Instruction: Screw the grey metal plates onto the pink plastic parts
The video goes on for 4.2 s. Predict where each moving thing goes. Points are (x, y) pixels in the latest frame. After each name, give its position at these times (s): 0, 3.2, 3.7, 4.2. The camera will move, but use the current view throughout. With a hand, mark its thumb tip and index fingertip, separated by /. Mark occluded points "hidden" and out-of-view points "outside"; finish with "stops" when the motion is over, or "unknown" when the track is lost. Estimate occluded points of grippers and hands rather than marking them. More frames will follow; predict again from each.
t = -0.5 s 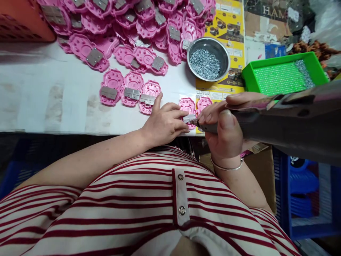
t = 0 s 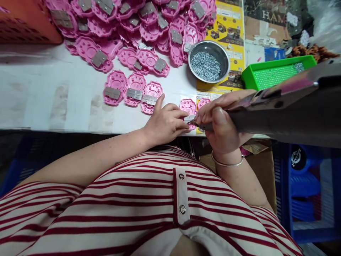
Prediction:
pink plastic part with metal plate: (188, 112) (200, 96) (189, 48) hidden
pink plastic part with metal plate: (203, 105) (209, 99) (194, 45) hidden
left hand: (188, 127)/(189, 128) (206, 112)/(213, 103) (190, 33)/(189, 31) (151, 83)/(150, 55)

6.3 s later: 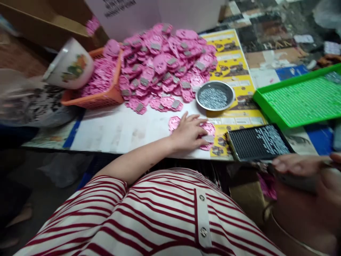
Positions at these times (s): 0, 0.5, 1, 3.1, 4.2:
grey electric screwdriver: hidden hidden outside (308, 172) (291, 152)
pink plastic part with metal plate: (207, 135) (209, 132) (212, 142) stops
left hand: (208, 143)/(207, 135) (211, 141)/(210, 133) (210, 150)/(209, 144) (213, 152)/(213, 142) (211, 148)/(209, 145)

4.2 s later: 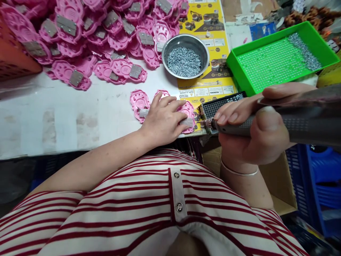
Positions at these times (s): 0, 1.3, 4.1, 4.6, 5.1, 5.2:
grey electric screwdriver: (285, 121) (281, 95) hidden hidden hidden (276, 117)
left hand: (188, 123)/(186, 119) (187, 121)/(187, 118) (196, 130)/(197, 127) (191, 127)/(193, 125) (190, 128)/(188, 130) (190, 129)/(188, 130)
right hand: (257, 117)/(254, 97) (211, 97)/(207, 90) unknown

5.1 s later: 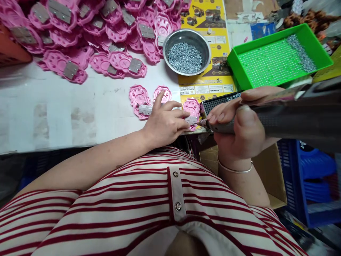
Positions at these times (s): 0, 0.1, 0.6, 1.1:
grey electric screwdriver: hidden (282, 115) (281, 107) (285, 118)

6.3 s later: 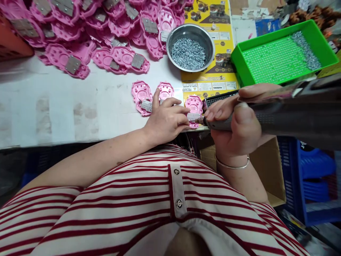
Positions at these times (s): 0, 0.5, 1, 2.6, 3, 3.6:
grey electric screwdriver: (282, 112) (281, 106) (279, 100) hidden (275, 98) (278, 107)

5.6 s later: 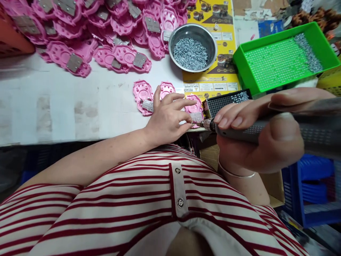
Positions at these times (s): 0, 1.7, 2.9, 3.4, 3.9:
grey electric screwdriver: (288, 129) (296, 116) hidden hidden (292, 94)
left hand: (192, 121)/(190, 124) (192, 121)/(189, 124) (193, 127)/(193, 114) stops

